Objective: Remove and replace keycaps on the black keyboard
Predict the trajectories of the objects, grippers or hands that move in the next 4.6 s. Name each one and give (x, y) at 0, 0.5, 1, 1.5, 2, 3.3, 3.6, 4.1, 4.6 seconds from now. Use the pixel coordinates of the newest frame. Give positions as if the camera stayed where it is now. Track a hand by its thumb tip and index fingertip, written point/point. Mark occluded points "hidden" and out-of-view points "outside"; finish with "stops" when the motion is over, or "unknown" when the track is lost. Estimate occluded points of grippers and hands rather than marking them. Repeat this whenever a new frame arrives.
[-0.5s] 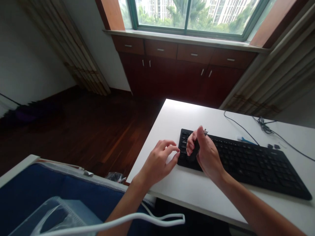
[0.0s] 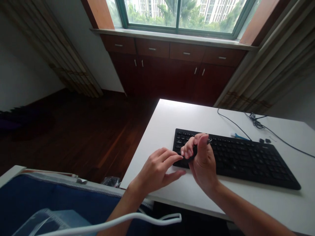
black keycap puller tool: (196, 148) (199, 155) (199, 146) (205, 146) (196, 149) (282, 139) (289, 140) (280, 133) (250, 122)
left hand: (183, 171)/(183, 159) (178, 165)/(181, 162) (170, 152)/(175, 145) (169, 152)/(174, 145) (169, 152)/(175, 146) (213, 150)/(225, 145) (221, 139)/(228, 137) (228, 135)/(227, 133) (231, 134)/(230, 133)
right hand: (207, 134)/(195, 145) (189, 141)/(192, 156) (185, 136)/(192, 154) (186, 137)/(191, 154) (180, 140)/(189, 156) (271, 137)/(267, 136) (276, 134)/(280, 136) (282, 117)/(281, 128) (245, 109)/(236, 124)

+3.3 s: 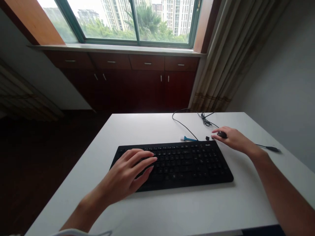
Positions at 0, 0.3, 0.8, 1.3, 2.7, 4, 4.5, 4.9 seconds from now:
black keycap puller tool: (222, 135) (225, 135) (206, 134) (165, 133) (167, 132) (181, 151) (174, 161) (176, 157)
left hand: (148, 167)/(158, 159) (162, 150)/(169, 146) (162, 146)/(164, 144) (161, 146)/(164, 143) (163, 148)/(165, 144) (165, 180)/(166, 166) (161, 171)/(162, 171) (159, 169)/(159, 170)
right hand: (214, 136)/(213, 134) (214, 133)/(219, 133) (204, 119)/(207, 129) (156, 122)/(158, 136) (160, 115)/(163, 132) (172, 146)/(173, 143) (172, 150)/(167, 163) (173, 147)/(166, 154)

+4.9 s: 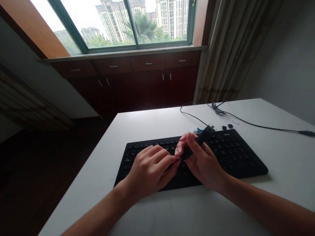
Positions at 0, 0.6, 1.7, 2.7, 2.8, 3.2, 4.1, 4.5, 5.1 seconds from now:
black keycap puller tool: (196, 144) (210, 149) (204, 156) (185, 147) (191, 145) (197, 133) (194, 137) (194, 134) (207, 139)
left hand: (175, 163)/(176, 163) (172, 166)/(171, 168) (177, 177)/(176, 160) (184, 167)/(189, 145) (184, 166)/(189, 144) (182, 172)/(186, 154) (173, 164)/(174, 164) (169, 170)/(175, 165) (184, 174)/(187, 162)
right hand: (192, 133)/(183, 143) (189, 144)/(204, 166) (178, 148)/(189, 169) (176, 152)/(178, 165) (179, 150)/(181, 164) (190, 132)/(189, 150) (186, 135)/(189, 150) (190, 132)/(190, 145) (195, 134)/(204, 155)

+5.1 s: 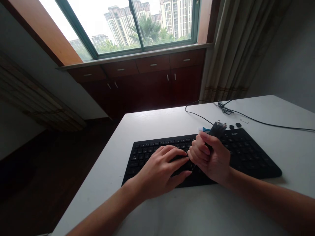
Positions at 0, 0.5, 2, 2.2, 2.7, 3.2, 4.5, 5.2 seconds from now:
black keycap puller tool: (212, 138) (210, 147) (208, 140) (203, 141) (196, 139) (198, 137) (197, 140) (210, 130)
left hand: (189, 172)/(193, 161) (188, 171)/(193, 161) (193, 174)/(193, 164) (192, 172)/(193, 163) (193, 170)/(194, 161) (192, 168)/(192, 163) (191, 173)/(199, 157) (191, 169)/(193, 158)
right hand: (199, 132)/(210, 153) (187, 145)/(199, 164) (187, 142)/(205, 155) (183, 144)/(199, 158) (179, 142)/(194, 154) (181, 140)/(196, 153) (182, 145)/(188, 155) (196, 128)/(202, 147)

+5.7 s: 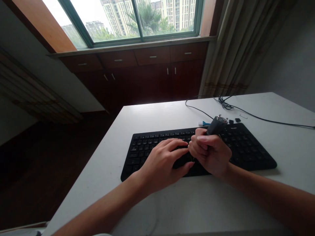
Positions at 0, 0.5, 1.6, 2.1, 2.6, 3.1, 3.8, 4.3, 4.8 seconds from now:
black keycap puller tool: (212, 130) (208, 130) (188, 131) (208, 119) (190, 142) (191, 154) (192, 166) (193, 166) (190, 165)
left hand: (192, 162)/(194, 153) (189, 161)/(194, 155) (190, 161)/(198, 148) (192, 163)/(193, 144) (174, 161)/(179, 157) (174, 160)/(180, 157) (174, 162)/(173, 164) stops
right hand: (199, 138)/(208, 148) (195, 139)/(205, 147) (177, 136)/(184, 150) (196, 118)/(196, 138) (183, 150)/(192, 148) (192, 160)/(187, 158) (196, 161)/(185, 162) (196, 162)/(187, 163) (195, 160)/(183, 160)

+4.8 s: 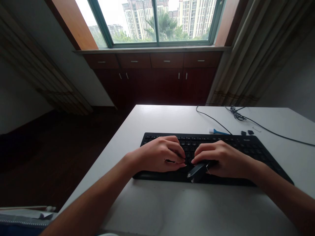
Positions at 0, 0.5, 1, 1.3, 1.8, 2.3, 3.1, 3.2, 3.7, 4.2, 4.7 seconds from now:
black keycap puller tool: (200, 170) (198, 170) (201, 166) (200, 165) (246, 127) (236, 130) (222, 133) (223, 134) (217, 135) (218, 134) (215, 136)
left hand: (184, 166)/(183, 169) (185, 166)/(185, 169) (185, 166)/(184, 170) (185, 166)/(185, 168) (187, 164)/(193, 163) (192, 166)/(203, 163) (186, 164)/(190, 165) (186, 164)/(189, 165) (186, 163)/(184, 167) (187, 164)/(193, 162) (187, 163)/(190, 167)
right hand: (205, 167)/(193, 165) (202, 167)/(193, 167) (203, 164)/(195, 163) (202, 164)/(196, 163) (223, 125)/(228, 138) unknown

